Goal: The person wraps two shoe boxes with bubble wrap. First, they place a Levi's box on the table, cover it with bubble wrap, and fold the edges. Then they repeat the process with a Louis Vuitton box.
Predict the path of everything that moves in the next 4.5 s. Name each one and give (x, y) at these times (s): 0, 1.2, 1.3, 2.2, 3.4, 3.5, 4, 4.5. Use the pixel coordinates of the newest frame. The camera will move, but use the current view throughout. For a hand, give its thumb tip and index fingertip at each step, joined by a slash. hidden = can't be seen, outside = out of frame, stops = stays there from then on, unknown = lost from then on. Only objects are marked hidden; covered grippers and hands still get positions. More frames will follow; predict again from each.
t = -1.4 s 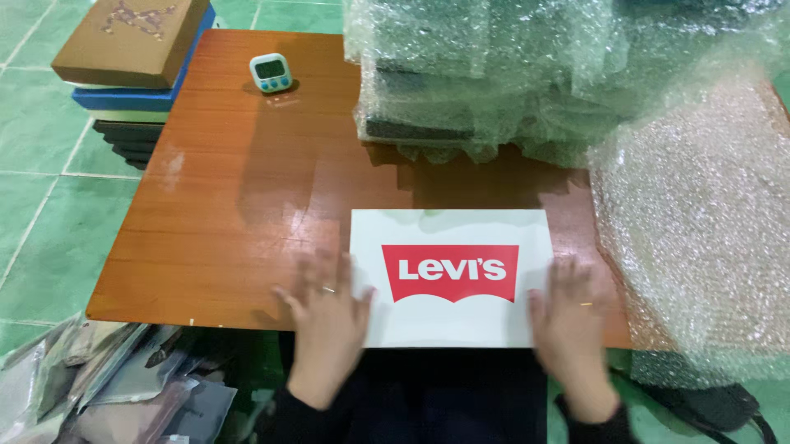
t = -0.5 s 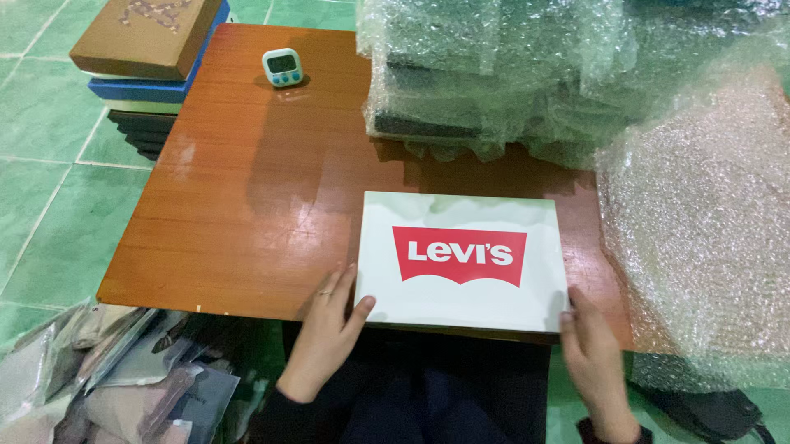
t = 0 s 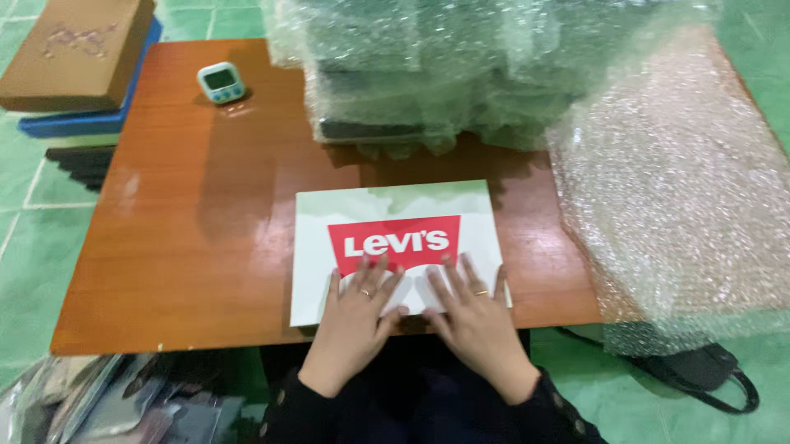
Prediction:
bubble wrap sheet: (673, 197) (719, 182) (739, 171) outside (425, 214) (408, 214) (428, 228) (426, 230)
left hand: (402, 311)/(399, 271) (609, 258)/(612, 229) (610, 257)/(613, 231) (637, 241)/(629, 210) (265, 202)/(255, 186) (256, 228)/(236, 213) (370, 279)/(361, 262) (374, 276)/(353, 240)
right hand: (433, 314)/(436, 271) outside/(780, 215) outside outside (575, 322)/(562, 269) (554, 269)/(553, 230) (518, 271)/(547, 272) (501, 280)/(502, 262)

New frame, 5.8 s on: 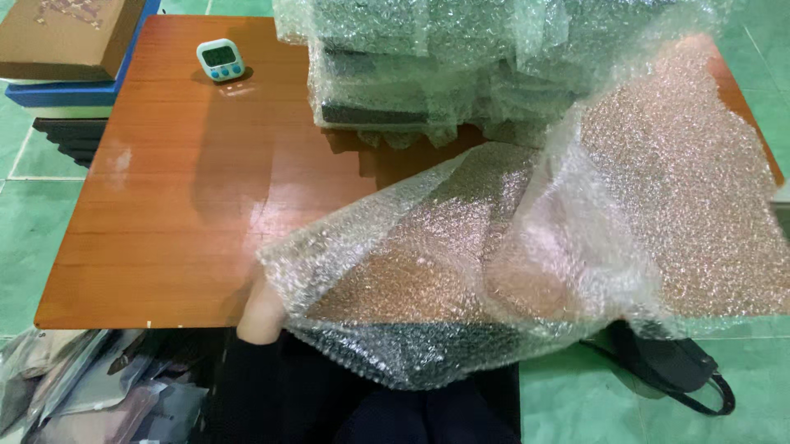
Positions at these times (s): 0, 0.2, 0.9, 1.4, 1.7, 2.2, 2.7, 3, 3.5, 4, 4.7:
white Levi's box: (783, 210) (725, 184) (529, 225) (438, 242) (420, 236) (404, 224) (406, 233) stops
bubble wrap sheet: (457, 265) (464, 267) (434, 282) (443, 248) (432, 245) (428, 246) (427, 243) (420, 245) stops
left hand: (325, 251)/(326, 238) (316, 236)/(346, 222) (346, 220)/(339, 199) (348, 217)/(329, 235) (298, 151)/(271, 150) (331, 210)/(324, 193) (327, 205)/(318, 199) (405, 249)/(403, 217) (402, 261)/(405, 228) (338, 258)/(330, 229) (335, 218)/(330, 195)
right hand: (764, 376)/(782, 346) (755, 374)/(765, 343) (572, 342)/(597, 291) (510, 326)/(497, 316) (485, 324)/(456, 310) (452, 329)/(434, 301) (432, 298)/(439, 257) (404, 280)/(411, 236) (408, 271)/(418, 229) (449, 333)/(478, 256) (447, 335)/(442, 297)

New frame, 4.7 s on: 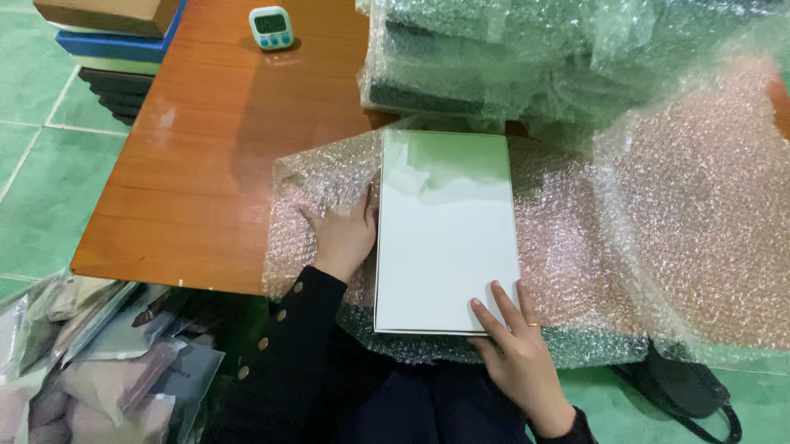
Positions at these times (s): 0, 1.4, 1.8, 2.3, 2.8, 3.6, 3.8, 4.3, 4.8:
white Levi's box: (447, 231) (443, 239) (443, 239) (443, 239) (443, 239) (452, 244) (446, 247) (425, 246) (427, 247)
bubble wrap sheet: (451, 244) (445, 248) (448, 251) (446, 253) (474, 253) (484, 258) (481, 259) (468, 258) (471, 258)
left hand: (367, 209)/(364, 185) (357, 324)/(352, 332) (269, 306)/(245, 298) (276, 324)/(270, 307) (395, 365)/(402, 326) (443, 273)/(430, 230) (442, 276)/(428, 230) (432, 281)/(421, 234) (435, 283)/(420, 239)
right hand: (473, 341)/(474, 302) (463, 186)/(468, 168) (404, 177)/(414, 169) (332, 151)/(339, 84) (381, 113)/(425, 72) (479, 170)/(509, 141) (498, 231)/(507, 224) (389, 253)/(376, 216) (399, 194)/(399, 170)

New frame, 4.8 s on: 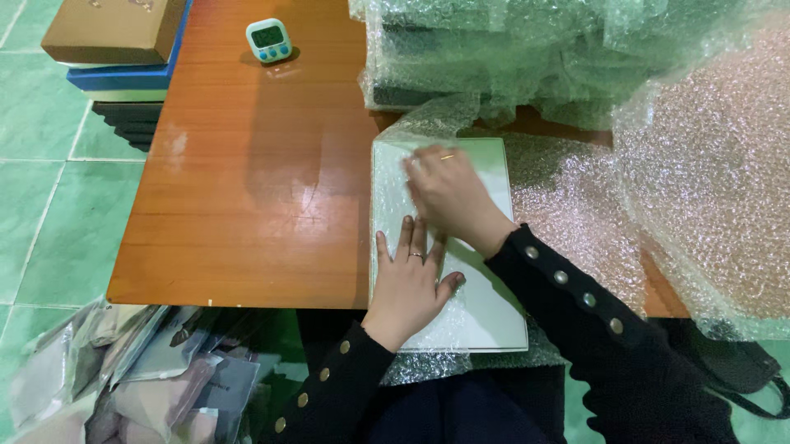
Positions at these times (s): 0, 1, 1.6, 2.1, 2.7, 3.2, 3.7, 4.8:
bubble wrap sheet: (491, 247) (490, 249) (484, 251) (469, 250) (448, 256) (448, 256) (437, 240) (435, 236)
left hand: (458, 276)/(437, 233) (458, 279)/(437, 235) (452, 278)/(435, 233) (458, 279)/(439, 232) (426, 285)/(431, 267) (374, 306)/(373, 301) (490, 379)/(494, 336) (447, 285)/(445, 260)
right hand: (411, 190)/(409, 165) (405, 191)/(412, 185) (610, 270)/(629, 278) (578, 279)/(566, 212) (434, 284)/(438, 229) (423, 282)/(443, 234) (452, 334)/(442, 251) (476, 246)/(463, 232)

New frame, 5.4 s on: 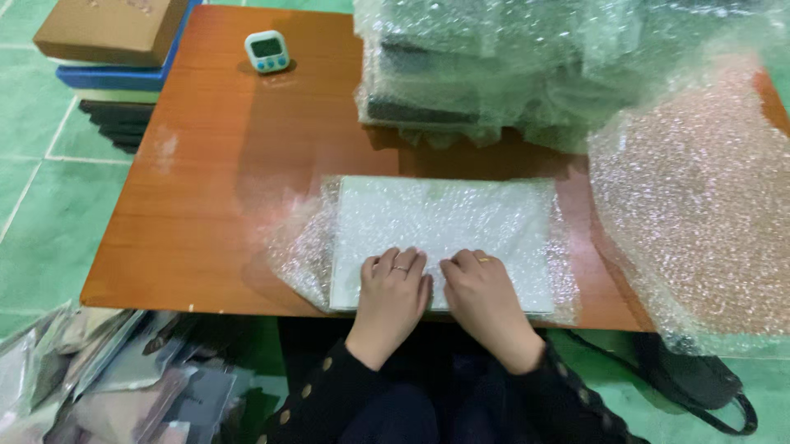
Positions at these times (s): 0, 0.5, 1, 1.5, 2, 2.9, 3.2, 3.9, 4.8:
bubble wrap sheet: (430, 247) (424, 247) (435, 245) (428, 247) (430, 245) (437, 242) (442, 250) (443, 246) (450, 242)
left hand: (429, 276)/(424, 252) (422, 276)/(417, 254) (426, 274)/(421, 252) (425, 276)/(420, 253) (425, 273)/(420, 253) (422, 272)/(420, 252) (405, 297)/(407, 286) (311, 291)/(314, 264) (452, 275)/(445, 234)
right hand: (449, 275)/(444, 260) (479, 226)/(498, 191) (622, 195)/(666, 171) (567, 208)/(540, 188) (605, 195)/(612, 189) (446, 263)/(453, 221) (444, 278)/(451, 243) (428, 322)/(452, 244) (444, 316)/(459, 244)

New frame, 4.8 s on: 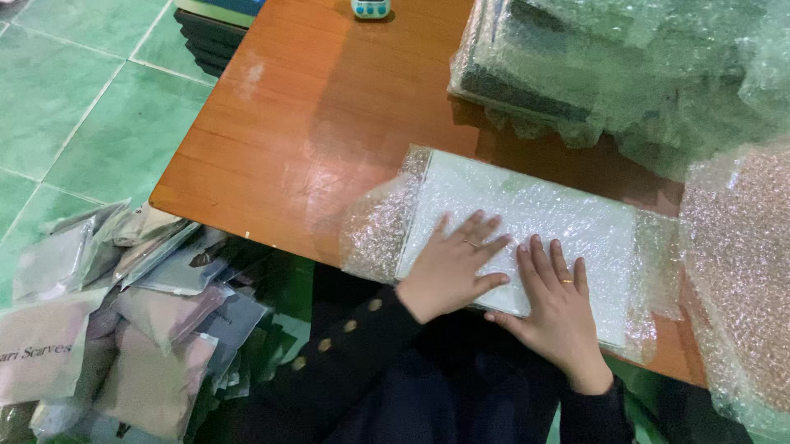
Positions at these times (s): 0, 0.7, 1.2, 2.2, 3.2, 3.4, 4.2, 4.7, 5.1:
bubble wrap sheet: (515, 244) (516, 252) (520, 250) (509, 247) (516, 251) (516, 251) (537, 255) (533, 253) (542, 256)
left hand: (510, 279)/(511, 235) (343, 261)/(321, 273) (444, 275)/(445, 253) (388, 182)/(379, 165) (350, 234)/(332, 253) (352, 245)/(346, 254) (437, 280)/(435, 270) (374, 206)/(366, 193) (425, 227)/(419, 212)
right hand: (487, 318)/(523, 248) (487, 326)/(508, 251) (501, 260)/(502, 250) (453, 300)/(467, 252) (449, 300)/(466, 252) (451, 300)/(466, 253) (452, 297)/(473, 246) (452, 302)/(457, 253) (450, 302)/(455, 252)

